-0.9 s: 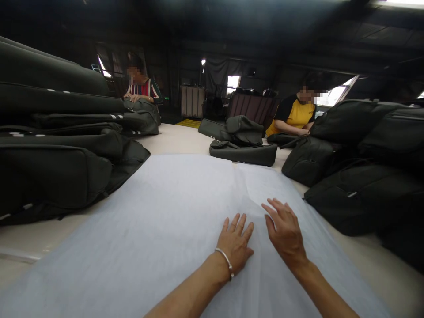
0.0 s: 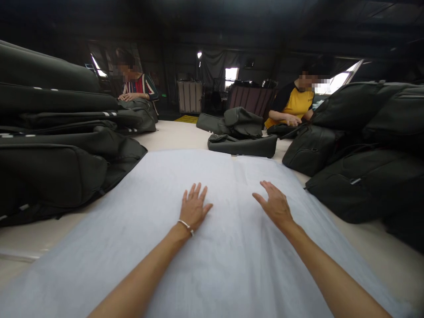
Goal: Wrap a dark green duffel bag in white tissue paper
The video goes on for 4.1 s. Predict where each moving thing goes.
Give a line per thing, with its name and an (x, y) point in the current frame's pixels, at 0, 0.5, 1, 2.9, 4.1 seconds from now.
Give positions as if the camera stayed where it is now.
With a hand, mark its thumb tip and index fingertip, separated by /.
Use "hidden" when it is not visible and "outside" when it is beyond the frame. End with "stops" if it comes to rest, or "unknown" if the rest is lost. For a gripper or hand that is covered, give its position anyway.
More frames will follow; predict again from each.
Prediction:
white tissue paper sheet: (192, 230) (181, 227) (169, 230) (172, 234) (157, 238)
dark green duffel bag: (53, 181) (53, 181) (53, 181) outside outside
left hand: (209, 205)/(206, 189) (118, 205)/(111, 200) (78, 224)/(78, 229) (103, 189)/(105, 185) unknown
right hand: (255, 194)/(260, 184) (246, 196)/(247, 190) (247, 187)/(250, 184) (235, 197)/(240, 198) (214, 192)/(216, 186)

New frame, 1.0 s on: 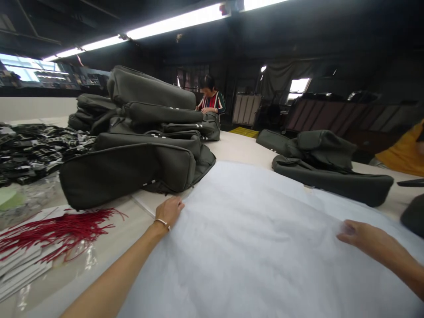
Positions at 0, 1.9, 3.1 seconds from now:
white tissue paper sheet: (248, 243) (236, 244) (229, 242)
dark green duffel bag: (129, 170) (148, 163) (152, 162)
left hand: (182, 204)/(181, 207) (196, 183)/(194, 179) unknown
right hand: (340, 236)/(344, 234) (321, 241)/(329, 245) (291, 223)/(293, 216)

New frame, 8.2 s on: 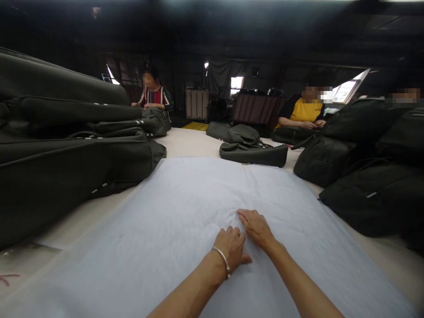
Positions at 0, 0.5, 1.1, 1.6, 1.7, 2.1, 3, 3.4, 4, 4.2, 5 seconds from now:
white tissue paper sheet: (195, 234) (193, 231) (191, 229) (199, 234) (199, 233) (199, 218) (209, 219) (208, 224) (189, 245) (190, 234) (191, 228)
piece of clear tape: hidden hidden hidden hidden hidden hidden hidden hidden (351, 281) (290, 225) (245, 199)
left hand: (253, 263)/(244, 240) (251, 257)/(244, 238) (249, 259)/(244, 233) (245, 262)/(243, 233) (244, 262)/(243, 234) (238, 251)/(240, 234) (240, 249)/(242, 234) (240, 250)/(241, 233) (248, 267)/(246, 236) (250, 269)/(247, 236) (252, 269)/(246, 235)
right hand: (241, 217)/(237, 210) (237, 201)/(242, 193) (335, 244)/(331, 231) unknown

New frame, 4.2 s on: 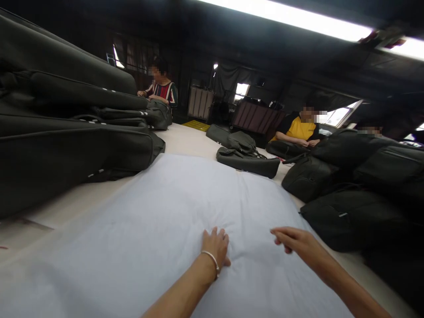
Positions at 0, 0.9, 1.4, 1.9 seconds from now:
piece of clear tape: (271, 231) (234, 203) (233, 203) (237, 202)
right hand: (279, 239)/(276, 236) (235, 204)/(242, 205) (227, 212)/(231, 202) (229, 238)/(233, 225)

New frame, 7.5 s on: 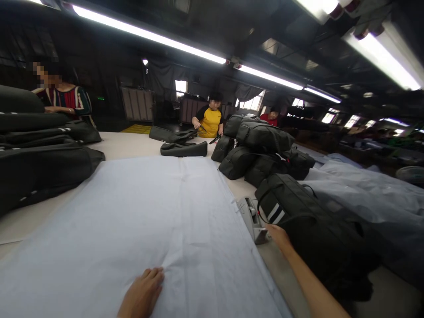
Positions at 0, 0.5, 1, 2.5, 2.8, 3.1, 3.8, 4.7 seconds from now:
white tissue paper sheet: (126, 230) (131, 236) (130, 259) (124, 258) (118, 260) (106, 277) outside outside
piece of clear tape: hidden (265, 230) (223, 228) hidden hidden hidden hidden hidden
left hand: (155, 288)/(165, 280) (153, 292)/(164, 280) (162, 301)/(165, 286) (170, 277)/(160, 246) (170, 234)/(161, 218) (144, 294)/(146, 280) outside outside
right hand: (267, 223)/(267, 228) (267, 228)/(266, 231) (224, 230)/(224, 230) (166, 240)/(165, 223) (164, 213)/(165, 201) (178, 244)/(171, 232) outside outside

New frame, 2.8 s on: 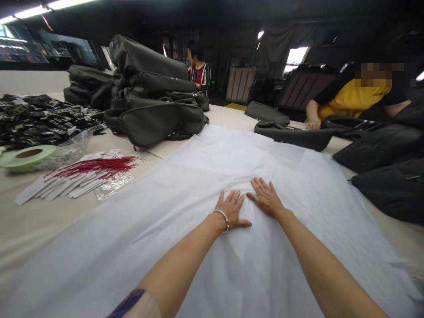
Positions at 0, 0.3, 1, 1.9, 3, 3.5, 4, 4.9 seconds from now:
white tissue paper sheet: (202, 208) (196, 220) (156, 259) outside (168, 282) (158, 286) (162, 262) (155, 270)
left hand: (254, 222)/(245, 196) (223, 275)/(225, 257) outside unknown
right hand: (248, 192)/(251, 180) (271, 250)/(263, 226) unknown

